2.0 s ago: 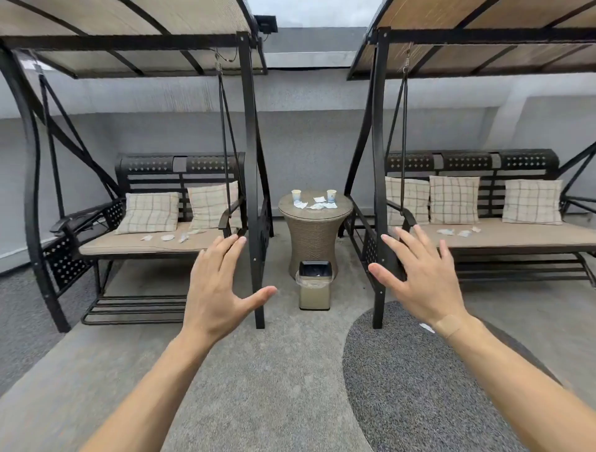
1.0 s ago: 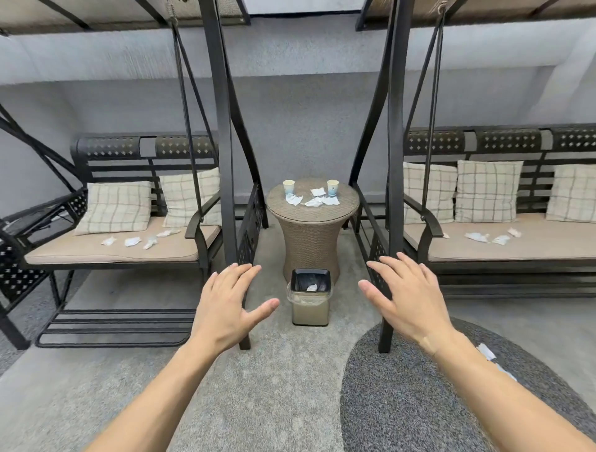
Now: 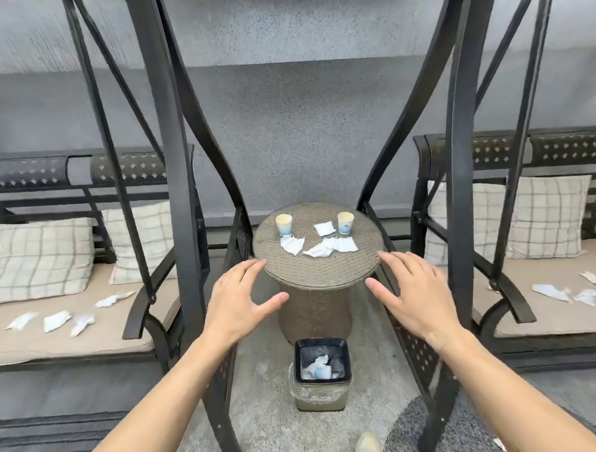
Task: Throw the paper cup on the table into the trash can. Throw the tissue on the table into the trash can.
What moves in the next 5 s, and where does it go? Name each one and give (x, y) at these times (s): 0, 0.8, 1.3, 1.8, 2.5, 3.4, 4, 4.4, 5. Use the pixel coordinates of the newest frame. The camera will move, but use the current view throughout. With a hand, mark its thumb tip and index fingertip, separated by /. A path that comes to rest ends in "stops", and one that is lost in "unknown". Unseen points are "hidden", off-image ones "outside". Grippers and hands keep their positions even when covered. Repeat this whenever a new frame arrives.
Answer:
blue and white paper cup: (284, 225) (284, 225) (284, 225) (284, 221) (303, 259) (309, 359) (309, 367) stops
blue and white paper cup: (346, 223) (346, 223) (346, 223) (348, 217) (345, 250) (334, 361) (323, 377) stops
left hand: (285, 293)/(265, 260) (310, 208)/(291, 200) (294, 226)/(272, 221) (294, 222)/(279, 219) (316, 259)/(298, 247) (318, 349)/(303, 340) (314, 342)/(299, 333) (308, 293)/(302, 286) (304, 237)/(295, 232)
right hand: (372, 279)/(380, 253) (355, 196)/(364, 188) (338, 221)/(355, 208) (340, 219)/(353, 211) (333, 250)/(346, 238) (329, 354)/(337, 337) (329, 339)/(335, 326) (330, 286)/(332, 284) (346, 231)/(349, 226)

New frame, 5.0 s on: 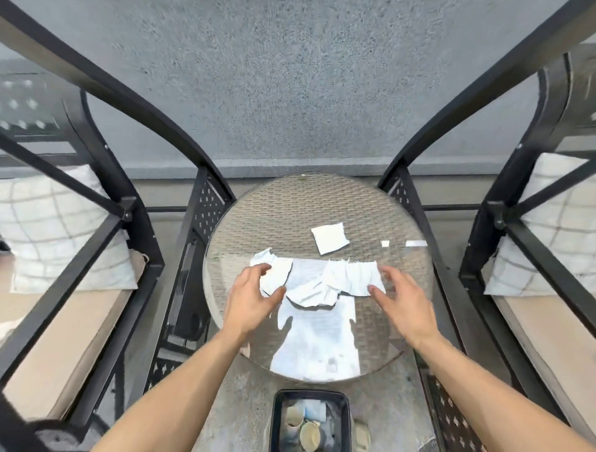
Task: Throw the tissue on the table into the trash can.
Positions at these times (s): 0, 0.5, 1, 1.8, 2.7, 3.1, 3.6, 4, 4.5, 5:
crumpled white tissue: (273, 271) (274, 262) (295, 265) (313, 285) (293, 298) (301, 357) (293, 396) (290, 435) outside outside
wrinkled white tissue: (312, 294) (312, 294) (312, 294) (313, 285) (293, 298) (300, 352) (293, 390) (290, 432) (300, 428) (297, 420)
wide white tissue: (356, 278) (351, 274) (374, 259) (331, 243) (349, 299) (367, 363) (331, 399) (332, 432) (329, 434) (316, 422)
square white tissue: (330, 238) (330, 238) (330, 238) (329, 243) (349, 300) (367, 364) (331, 400) (332, 433) (329, 435) (316, 422)
left hand: (284, 287)/(269, 268) (284, 274)/(270, 259) (293, 271)/(299, 260) (306, 286)/(312, 280) (288, 309)/(300, 290) (302, 358)/(302, 342) (293, 398)/(285, 383) (282, 434)/(277, 423) (288, 424)/(284, 418) (262, 437)/(265, 431)
right hand: (369, 285)/(377, 267) (355, 278)/(369, 265) (383, 258)/(372, 245) (338, 239)/(337, 234) (347, 309)/(347, 288) (358, 361)/(365, 344) (331, 396)/(332, 377) (332, 428)/(334, 409) (324, 433)/(332, 413) (331, 434)/(331, 418)

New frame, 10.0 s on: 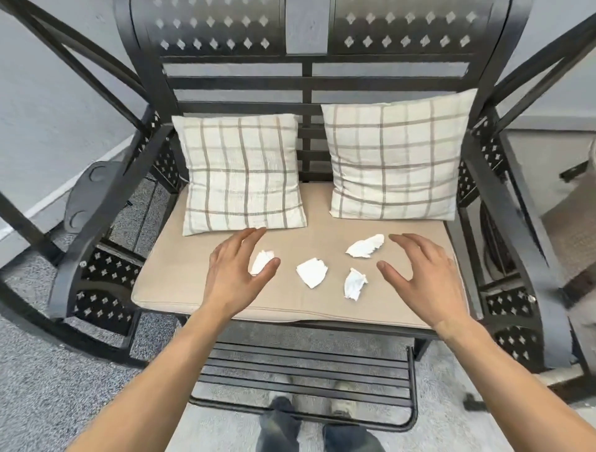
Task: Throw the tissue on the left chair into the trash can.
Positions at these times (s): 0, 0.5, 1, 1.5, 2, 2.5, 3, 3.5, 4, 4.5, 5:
small white tissue: (262, 262) (262, 262) (274, 265) (293, 266) (316, 267) (331, 239) (332, 165) (380, 116) outside hidden hidden
folded white tissue: (312, 272) (312, 272) (312, 272) (319, 270) (315, 268) (330, 240) (332, 167) (380, 120) outside hidden hidden
crumpled white tissue: (355, 284) (355, 284) (350, 285) (356, 270) (363, 254) (389, 237) (407, 168) (532, 132) hidden hidden hidden
long crumpled white tissue: (365, 246) (365, 246) (365, 246) (363, 248) (364, 255) (389, 239) (406, 171) (520, 139) outside hidden hidden
left hand: (276, 258)/(263, 228) (278, 277)/(264, 253) (271, 266)/(273, 263) (331, 284)/(322, 259) (314, 267)/(315, 261) (326, 239)/(332, 235) (322, 169)/(332, 160) (380, 126)/(386, 106) outside unknown
right hand: (382, 264)/(392, 237) (339, 290)/(347, 264) (357, 289)/(345, 278) (355, 257)/(365, 236) (370, 258)/(362, 252) (395, 245)/(381, 233) (419, 175)/(416, 151) (554, 146)/(569, 112) unknown

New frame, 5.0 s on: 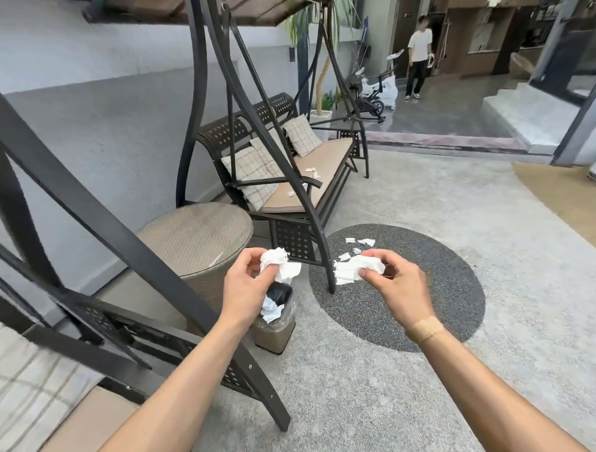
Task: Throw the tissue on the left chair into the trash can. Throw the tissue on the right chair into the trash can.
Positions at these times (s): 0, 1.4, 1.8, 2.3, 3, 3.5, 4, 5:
small white tissue: (279, 265) (280, 165) (239, 191) (252, 257) (262, 300) hidden hidden hidden
folded white tissue: (279, 265) (278, 169) (238, 196) (253, 263) (263, 305) hidden hidden hidden
crumpled white tissue: (358, 268) (304, 158) (259, 181) (261, 243) (271, 293) hidden hidden hidden
long crumpled white tissue: (358, 268) (305, 157) (259, 179) (260, 241) (271, 290) hidden hidden hidden
left hand: (278, 264)/(273, 256) (278, 168)/(275, 158) (239, 194)/(234, 189) (253, 260)/(248, 258) (266, 298)/(261, 306) (255, 257)/(249, 260) (238, 182)/(225, 181) (304, 135)/(298, 131)
right hand: (359, 271)/(361, 256) (306, 160)/(305, 154) (261, 182)/(258, 177) (262, 242)/(260, 241) (273, 290)/(271, 288) (260, 247)/(256, 245) (248, 172)/(243, 166) (328, 135)/(330, 126)

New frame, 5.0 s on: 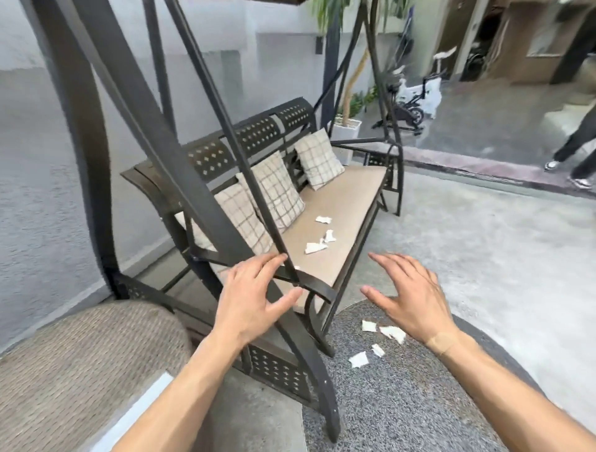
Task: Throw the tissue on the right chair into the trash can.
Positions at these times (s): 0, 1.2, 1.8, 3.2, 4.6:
small white tissue: (289, 268) (289, 268) (289, 268) (289, 268) (311, 244)
small folded white tissue: (323, 220) (323, 220) (323, 220) hidden (328, 233)
left hand: (298, 286)/(285, 257) (406, 183)/(391, 173) (376, 158)/(360, 152) (309, 240)/(298, 243) (328, 244)/(318, 250)
right hand: (363, 287)/(371, 251) (452, 185)/(452, 172) (404, 152)/(398, 144) (324, 211)/(316, 206) (334, 241)/(325, 241)

